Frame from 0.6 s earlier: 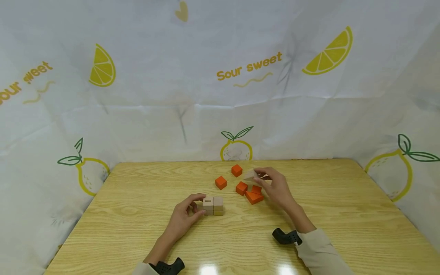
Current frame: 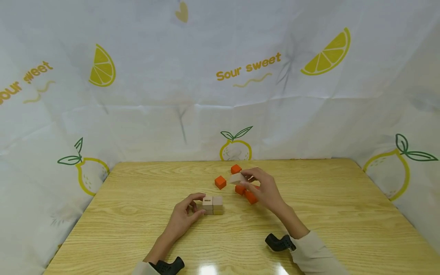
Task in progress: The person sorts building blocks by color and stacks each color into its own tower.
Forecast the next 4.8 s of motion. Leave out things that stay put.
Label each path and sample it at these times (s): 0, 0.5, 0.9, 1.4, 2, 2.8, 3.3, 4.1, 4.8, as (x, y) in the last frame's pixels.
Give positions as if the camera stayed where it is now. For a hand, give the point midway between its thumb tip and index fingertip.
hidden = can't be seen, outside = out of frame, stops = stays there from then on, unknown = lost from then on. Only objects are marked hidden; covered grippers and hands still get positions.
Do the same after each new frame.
natural wood triangular block: (237, 179) (226, 184) (217, 192) (211, 197) stops
left hand: (209, 205) (210, 204) (210, 204) (210, 204) (210, 205) (210, 204) (204, 201) (215, 216) (254, 213)
right hand: (246, 180) (234, 186) (224, 194) (218, 198) (217, 199) (220, 198) (231, 194) (256, 191) (268, 187)

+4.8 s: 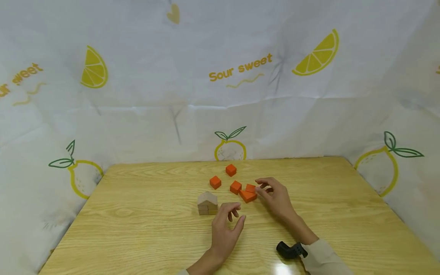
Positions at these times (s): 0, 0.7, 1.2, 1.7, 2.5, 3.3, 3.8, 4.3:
orange cube: (251, 189) (251, 189) (250, 188) (252, 187) (254, 187) (252, 186) (253, 197) (252, 207)
left hand: (248, 211) (251, 191) (255, 191) (256, 191) (257, 191) (255, 188) (256, 198) (254, 209)
right hand: (262, 186) (260, 186) (260, 187) (260, 186) (260, 186) (259, 188) (260, 198) (258, 207)

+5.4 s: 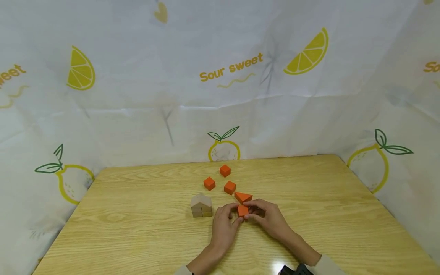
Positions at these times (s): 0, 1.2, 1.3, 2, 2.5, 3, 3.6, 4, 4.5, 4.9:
right hand: (250, 212) (254, 206) (256, 204) (258, 200) (258, 190) (247, 184) (239, 184) (235, 187) stops

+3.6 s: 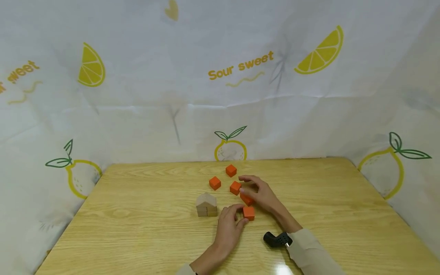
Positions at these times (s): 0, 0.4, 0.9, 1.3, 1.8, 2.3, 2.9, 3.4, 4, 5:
orange cube: (236, 188) (236, 188) (236, 189) (236, 190) (236, 189) (238, 187) (245, 182) (254, 187) (262, 196) (262, 209)
right hand: (245, 185) (241, 187) (241, 188) (242, 188) (242, 188) (246, 186) (254, 183) (263, 188) (271, 197) (270, 209)

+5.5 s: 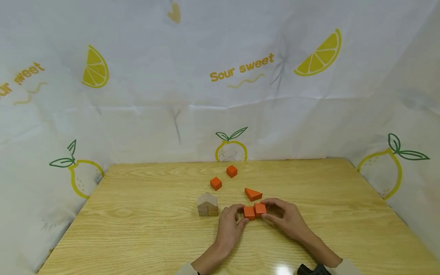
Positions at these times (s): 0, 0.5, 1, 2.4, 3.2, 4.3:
right hand: (267, 210) (266, 211) (265, 213) (266, 213) (268, 206) (238, 186)

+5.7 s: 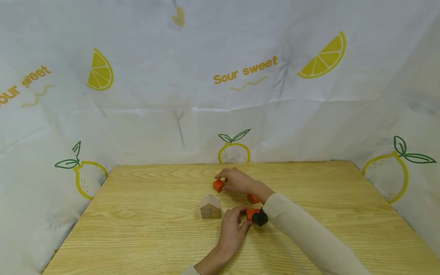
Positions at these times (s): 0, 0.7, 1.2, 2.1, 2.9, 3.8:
orange cube: (219, 186) (218, 185) (219, 183) (233, 178) (250, 195) (253, 210)
right hand: (223, 184) (225, 184) (226, 183) (240, 178) (257, 196) (261, 211)

